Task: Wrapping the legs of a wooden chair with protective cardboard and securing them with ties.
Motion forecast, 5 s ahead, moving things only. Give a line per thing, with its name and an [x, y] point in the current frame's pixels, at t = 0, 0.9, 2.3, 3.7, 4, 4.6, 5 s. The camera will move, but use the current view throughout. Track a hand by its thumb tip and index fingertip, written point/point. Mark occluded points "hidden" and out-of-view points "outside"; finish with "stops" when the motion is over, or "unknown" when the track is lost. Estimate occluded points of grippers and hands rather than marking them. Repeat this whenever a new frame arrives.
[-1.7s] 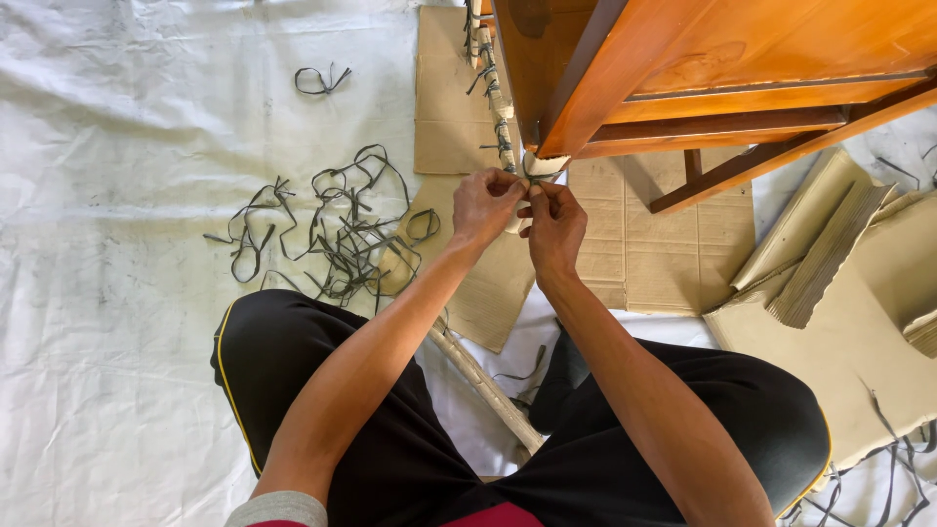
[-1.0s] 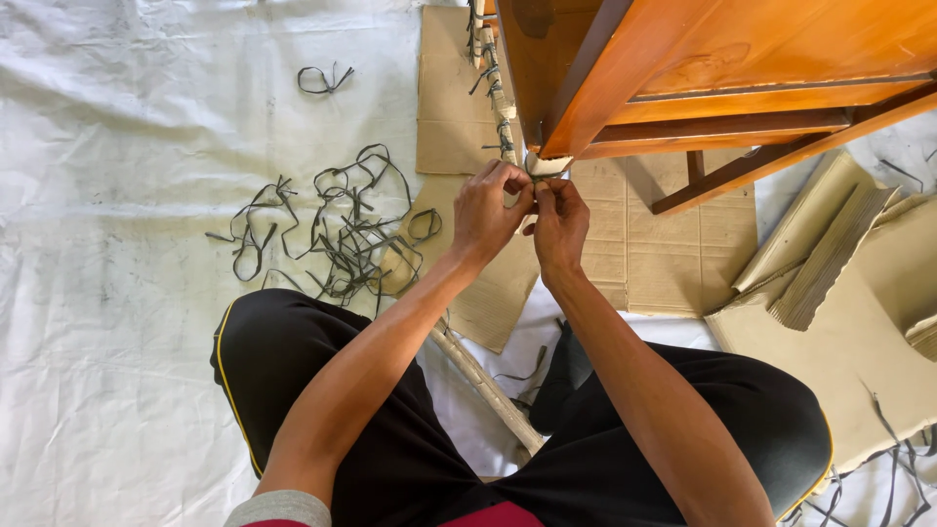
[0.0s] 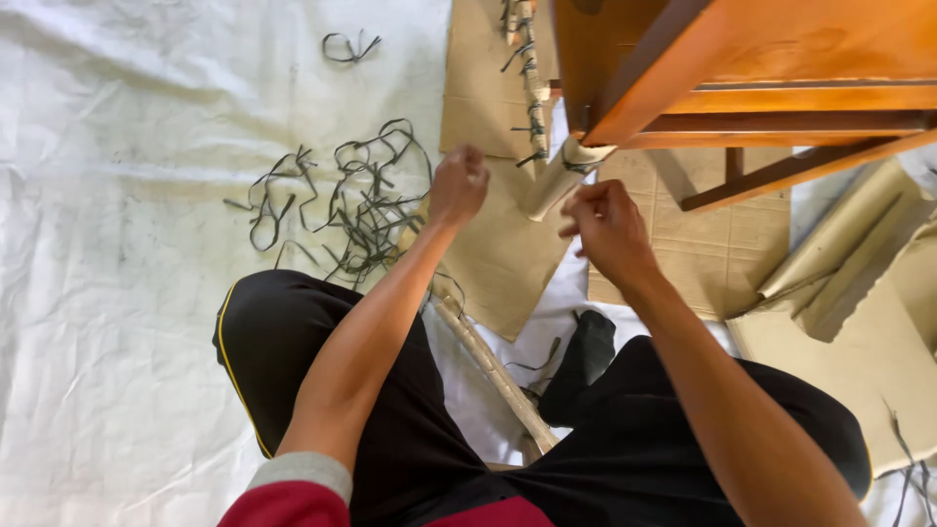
black tie strip: [464, 198] [472, 187] [612, 170] [574, 195] [567, 205] [573, 193] [576, 187]
left hand: [481, 171]/[480, 161] [454, 200]/[458, 190] [571, 145]/[570, 142] [555, 219]/[552, 223] [569, 233]/[567, 236] [552, 194]/[571, 186] [567, 194]/[556, 190]
right hand: [569, 205]/[579, 200] [549, 238]/[559, 242] [618, 167]/[614, 173] [588, 198]/[590, 195] [577, 203]/[572, 201] [575, 205]/[569, 203] [576, 196]/[582, 205]

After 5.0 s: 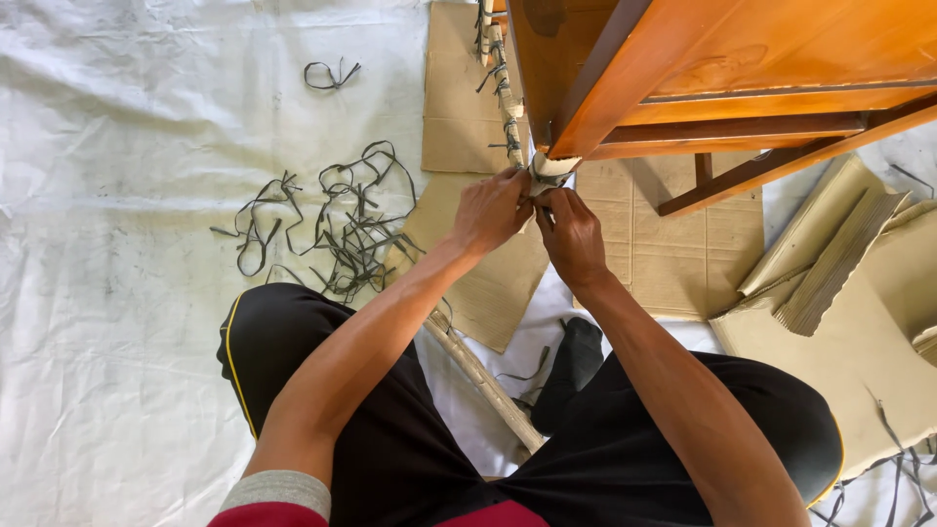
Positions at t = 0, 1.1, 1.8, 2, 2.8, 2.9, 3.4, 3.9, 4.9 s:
left hand: [531, 200]/[520, 197] [506, 179]/[504, 183] [496, 155]/[503, 163] [497, 154]/[504, 162] [524, 183]/[525, 180] [523, 183]/[524, 180] [529, 187]/[530, 190] stops
right hand: [537, 201]/[542, 209] [546, 203]/[552, 209] [565, 197]/[564, 201] [543, 197]/[553, 193] [550, 186]/[546, 195] [550, 186]/[544, 193] [534, 205]/[523, 204] [535, 199]/[529, 203] [544, 186]/[532, 196]

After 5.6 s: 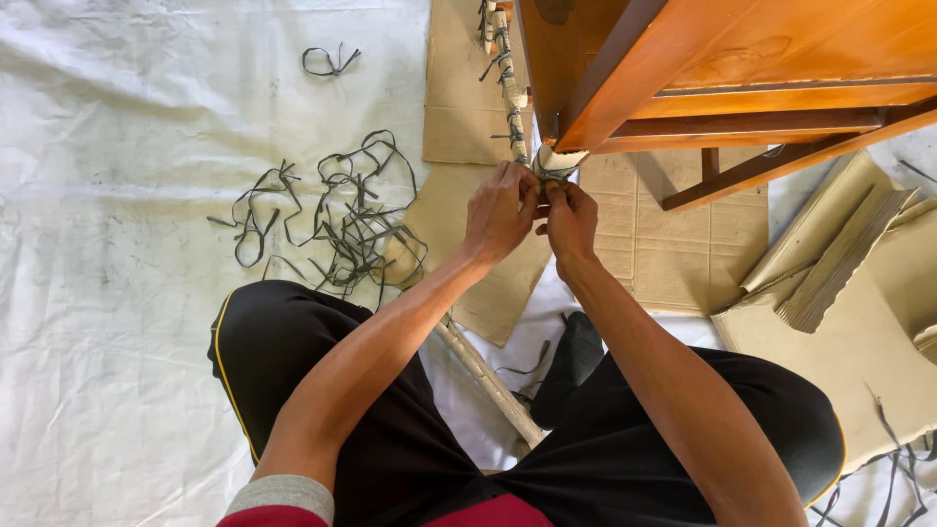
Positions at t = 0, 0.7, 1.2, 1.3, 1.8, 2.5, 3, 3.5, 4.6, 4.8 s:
black tie strip: hidden hidden hidden hidden [368, 187] [521, 233] [609, 189] [564, 178] [527, 207] [527, 226]
left hand: [536, 190]/[534, 190] [525, 182]/[524, 178] [521, 190]/[521, 180] [501, 200]/[503, 184] [423, 238]/[412, 220] [527, 262]/[540, 250] [511, 198]/[524, 172] [524, 174]/[523, 173] [521, 237]/[518, 240] [534, 248]/[528, 248]
right hand: [551, 184]/[538, 194] [559, 187]/[545, 192] [568, 192]/[557, 196] [564, 202]/[564, 208] [485, 259]/[491, 256] [532, 227]/[545, 238] [623, 169]/[610, 166] [582, 177]/[581, 190] [537, 216]/[536, 210] [532, 219]/[527, 215]

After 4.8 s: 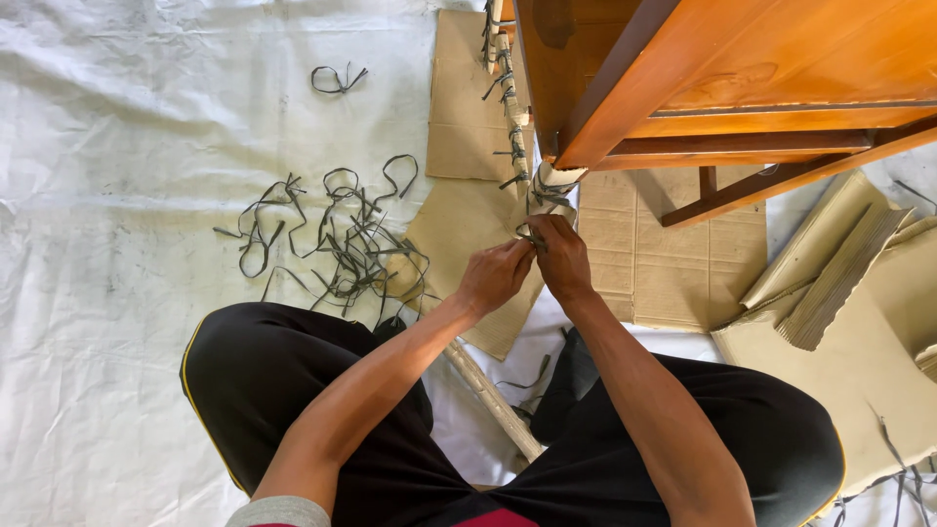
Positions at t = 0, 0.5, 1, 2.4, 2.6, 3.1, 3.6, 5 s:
black tie strip: [527, 234] [528, 226] [529, 220] [531, 205] [527, 204] [520, 202] [521, 209] [527, 196]
left hand: [533, 255]/[528, 255] [510, 231]/[521, 214] [520, 226]/[523, 222] [541, 173]/[538, 186] [536, 168]/[544, 172] [518, 170]/[513, 183] [513, 172]/[510, 184] [483, 153]/[493, 160]
right hand: [532, 226]/[527, 223] [530, 227]/[523, 221] [535, 226]/[529, 218] [579, 172]/[575, 177] [589, 173]/[585, 178] [516, 213]/[520, 206] [545, 212]/[544, 208] [584, 195]/[575, 190]

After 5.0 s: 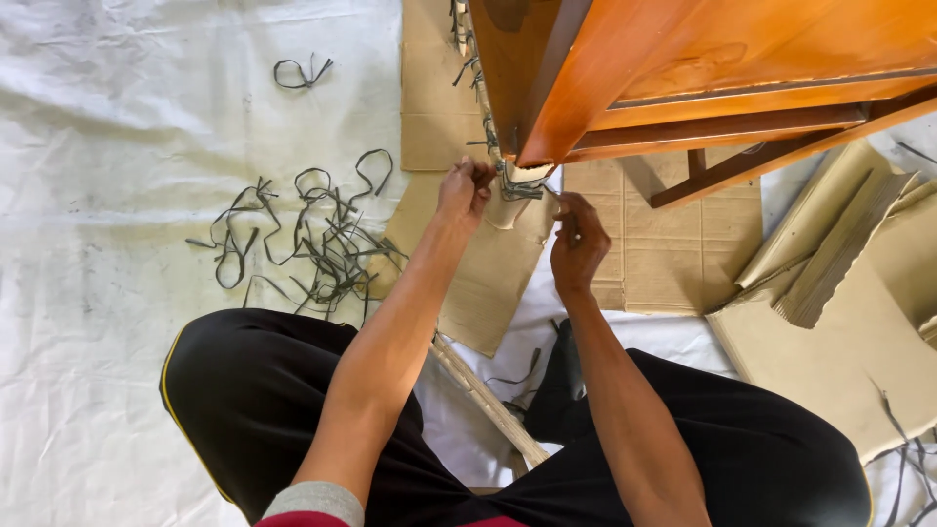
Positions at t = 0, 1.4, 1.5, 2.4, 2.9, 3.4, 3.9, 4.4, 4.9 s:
black tie strip: [512, 196] [502, 225] [503, 223] [497, 222] [501, 228] [505, 220] stops
left hand: [462, 155]/[472, 164] [486, 216]/[477, 215] [489, 219]/[481, 219] [497, 228]/[487, 208] [487, 231]/[485, 232] [502, 217]/[492, 223] [505, 218]/[507, 223] [518, 222]/[513, 225] [500, 212]/[500, 219]
right hand: [568, 202]/[557, 198] [512, 226]/[513, 227] [509, 223]/[508, 221] [504, 223]/[498, 218] [512, 222]/[506, 218] [512, 227]/[504, 222] stops

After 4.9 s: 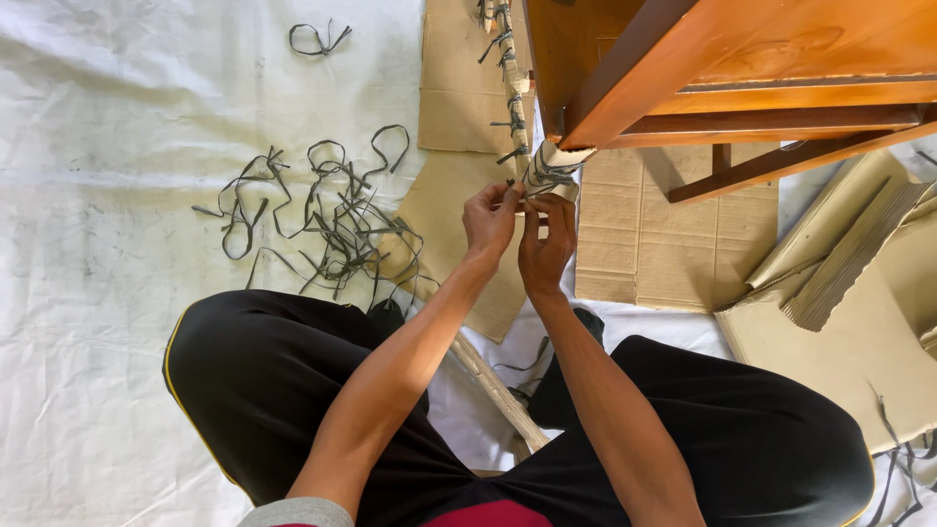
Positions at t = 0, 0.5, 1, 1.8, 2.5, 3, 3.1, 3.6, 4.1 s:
black tie strip: [529, 195] [527, 186] [532, 187] [535, 181] [524, 173] stops
black tie strip: hidden hidden hidden hidden hidden [402, 223] [402, 223] [402, 223] [444, 213]
left hand: [521, 185]/[520, 192] [505, 168]/[505, 175] [499, 172]/[500, 176] [517, 170]/[514, 158] [433, 263]/[424, 253] [444, 272]/[438, 264] [444, 273]/[439, 264] [452, 264]/[440, 249] [469, 249]/[465, 226]
right hand: [530, 200]/[528, 201] [546, 202]/[545, 203] [540, 195]/[536, 204] [547, 194]/[538, 196] [547, 244]/[544, 247] [528, 278]/[527, 279] [524, 280]/[524, 282] [526, 294]/[523, 296] [521, 281]/[518, 283]

